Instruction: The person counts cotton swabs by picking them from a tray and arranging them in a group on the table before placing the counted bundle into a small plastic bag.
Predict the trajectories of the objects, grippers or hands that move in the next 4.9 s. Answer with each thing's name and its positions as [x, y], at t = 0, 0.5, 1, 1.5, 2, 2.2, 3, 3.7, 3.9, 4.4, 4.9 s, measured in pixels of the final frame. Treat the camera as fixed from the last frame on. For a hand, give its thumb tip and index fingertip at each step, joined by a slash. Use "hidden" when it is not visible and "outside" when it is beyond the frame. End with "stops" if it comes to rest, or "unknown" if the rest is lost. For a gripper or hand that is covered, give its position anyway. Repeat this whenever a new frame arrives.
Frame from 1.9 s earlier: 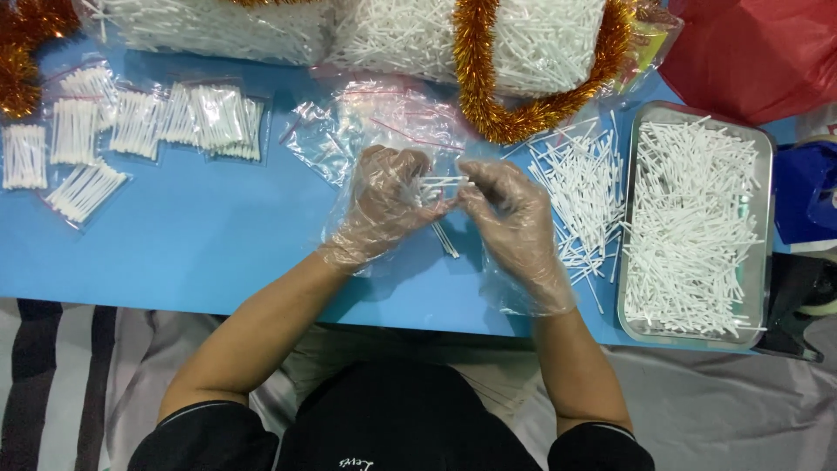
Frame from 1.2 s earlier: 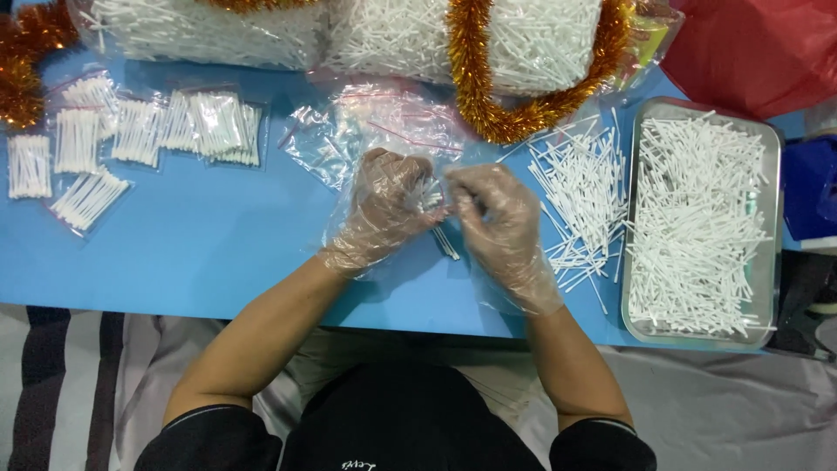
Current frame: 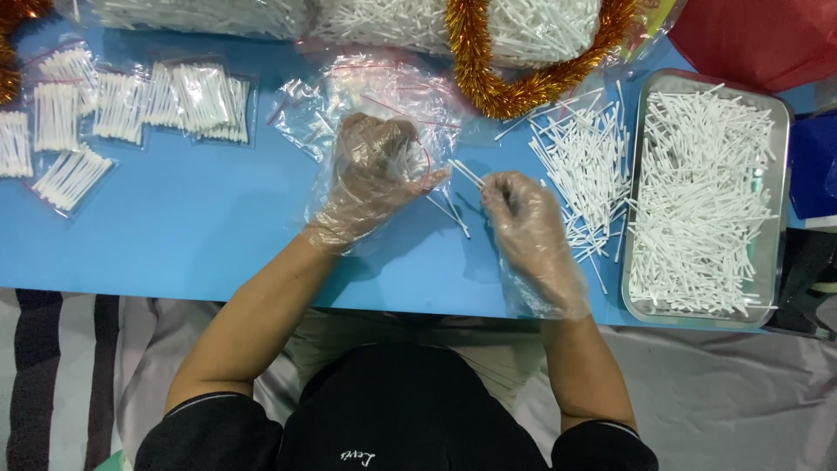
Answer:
small clear zip bag of cotton swabs: [413, 161] [427, 177] [428, 181] [422, 161] [424, 162] [425, 167] [420, 167] [413, 166] [414, 161] [422, 146] [424, 160]
few white cotton swabs: [471, 177] [456, 169] [450, 184] hidden hidden hidden hidden hidden hidden hidden hidden
pair of white cotton swabs: [452, 216] [452, 216] [452, 216] [452, 216] [441, 220] [468, 198] hidden hidden hidden hidden hidden
left hand: [442, 168]/[414, 136] [465, 193]/[435, 146] [466, 182]/[437, 152] [456, 179]/[420, 134] [450, 170]/[419, 140] [450, 169]/[425, 142] [456, 168]/[420, 146] [437, 162]/[417, 141] [436, 156]/[416, 134] [451, 162]/[403, 138] [434, 172]/[409, 144]
right hand: [488, 197]/[482, 200] [475, 186]/[467, 191] [468, 188]/[462, 199] [438, 238]/[472, 227] [445, 220]/[451, 224] [480, 207]/[479, 211] [430, 159]/[429, 144] [431, 165]/[426, 158] [442, 160]/[450, 129] [453, 137]/[446, 114] [432, 163]/[432, 133]

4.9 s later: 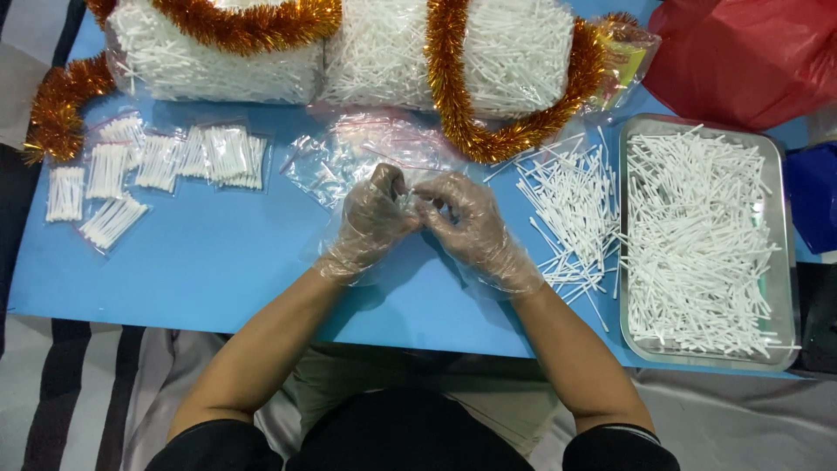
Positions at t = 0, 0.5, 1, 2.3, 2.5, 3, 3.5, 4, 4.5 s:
small clear zip bag of cotton swabs: [411, 203] [418, 199] [430, 145] [437, 192] [436, 192] [426, 182] [437, 174] stops
left hand: [425, 216]/[400, 191] [453, 221]/[430, 188] [439, 167]/[430, 152] [450, 195]/[448, 191] [448, 196]/[444, 191] [439, 181]/[434, 178] [442, 177]/[439, 173] [437, 185]/[441, 167] [445, 189]/[438, 189]
right hand: [413, 203]/[411, 178] [438, 191]/[429, 174] [431, 181]/[445, 158] [468, 184]/[461, 133] [459, 189]/[442, 164] [434, 190]/[444, 198] [436, 182]/[448, 194] [449, 170]/[449, 182] [452, 167]/[445, 176]

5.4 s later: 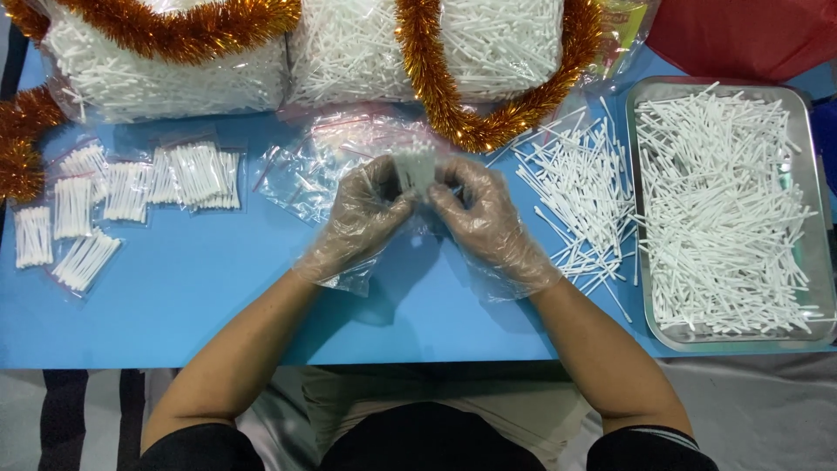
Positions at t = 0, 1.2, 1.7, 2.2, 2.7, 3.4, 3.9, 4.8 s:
small clear zip bag of cotton swabs: [416, 177] [426, 185] [424, 186] [433, 196] [421, 185] [423, 191] [423, 186] [422, 195]
left hand: [436, 191]/[431, 190] [416, 182]/[428, 174] [417, 183]/[428, 175] [424, 190]/[434, 190] [415, 174]/[425, 171] [417, 182]/[427, 174] [423, 183]/[428, 173] [431, 194]/[430, 175]
right hand: [425, 179]/[427, 186] [441, 167]/[452, 145] [433, 184]/[441, 165] [430, 193]/[435, 167] [455, 179]/[448, 165] [454, 189]/[441, 176] [447, 179]/[445, 155] [430, 182]/[428, 183]

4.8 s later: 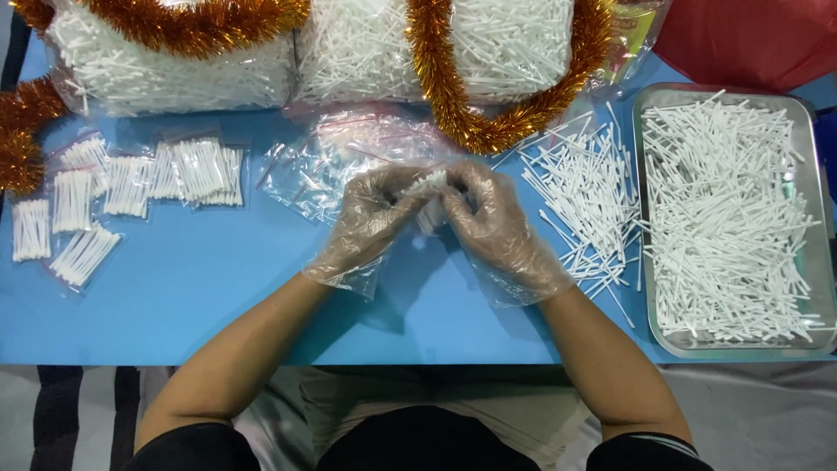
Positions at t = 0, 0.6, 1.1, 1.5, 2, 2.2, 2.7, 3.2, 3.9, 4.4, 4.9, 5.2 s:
small clear zip bag of cotton swabs: [428, 196] [424, 200] [435, 209] [426, 195] [430, 188] [437, 193] [441, 194] [437, 182] [435, 187] [435, 194] [436, 201] [437, 203]
left hand: [437, 196]/[436, 177] [433, 192]/[433, 173] [436, 218]/[442, 210] [447, 211]/[440, 192] [436, 212]/[443, 188] [440, 216]/[439, 204] [446, 207]/[440, 203] [450, 208]/[436, 199] [448, 209]/[438, 195] [444, 205]/[431, 199] [431, 210]/[428, 211] [432, 210]/[428, 215]
right hand: [436, 183]/[434, 184] [438, 183]/[438, 188] [460, 185]/[459, 163] [433, 208]/[443, 191] [444, 185]/[449, 179] [441, 192]/[446, 188] [441, 185]/[447, 191] [438, 187]/[444, 186] [442, 193]/[460, 210] [437, 193]/[454, 153] [444, 195]/[444, 171] [449, 202]/[440, 174]

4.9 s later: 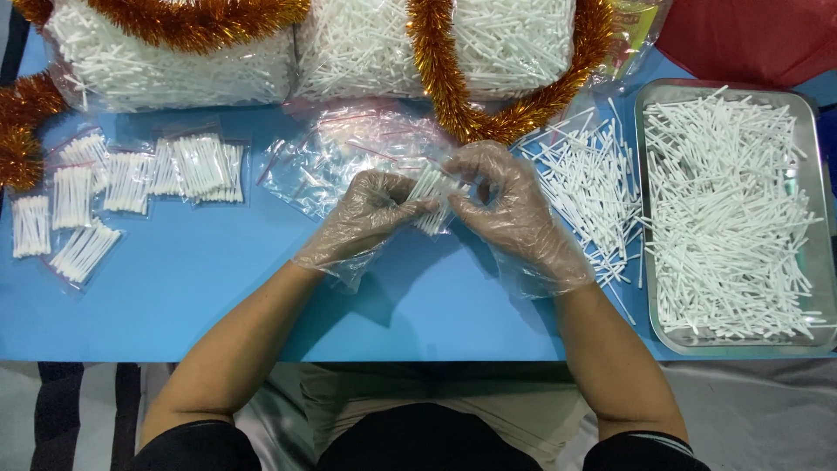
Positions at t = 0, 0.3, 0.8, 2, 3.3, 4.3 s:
small clear zip bag of cotton swabs: [434, 198] [435, 200] [435, 196] [426, 174] [25, 200] [162, 191]
left hand: [429, 207]/[426, 208] [431, 207]/[426, 212] [427, 209]/[435, 203] [428, 182]/[415, 195] [53, 167]/outside [529, 219]/[520, 209]
right hand: [442, 191]/[442, 167] [448, 199]/[439, 170] [461, 192]/[448, 162] [447, 172]/[451, 181] [190, 137]/[191, 142] [610, 195]/[627, 203]

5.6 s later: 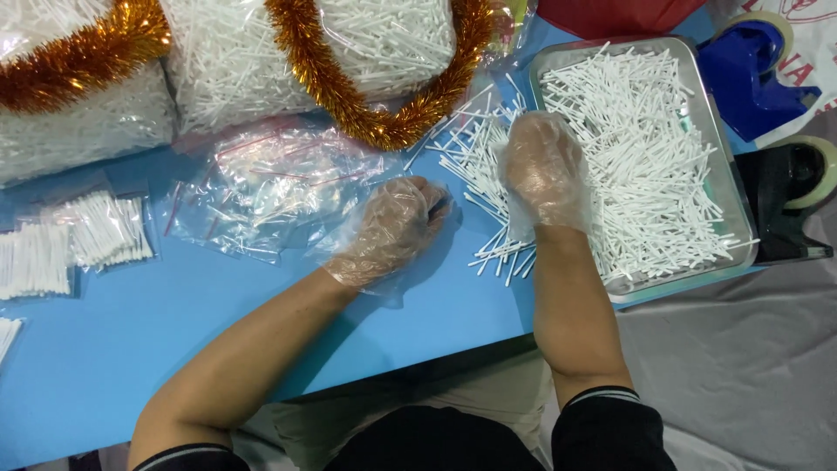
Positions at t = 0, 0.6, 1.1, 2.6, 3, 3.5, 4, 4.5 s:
small bunch of white cotton swabs: hidden [514, 143] [405, 143] [414, 177] [412, 177] [411, 181] [409, 181] [398, 166]
left hand: [446, 212]/[440, 204] [439, 194]/[444, 179] [419, 158]/[427, 162] [418, 171]/[428, 196] [416, 170]/[429, 191] [418, 166]/[427, 202] [421, 176]/[418, 211] [403, 159]/[415, 183]
right hand: [505, 148]/[517, 138] [507, 150]/[517, 163] [417, 145]/[436, 158] [423, 157]/[435, 185] [426, 155]/[421, 149] [400, 175]/[413, 180] [414, 173]/[415, 184] [445, 115]/[434, 125]

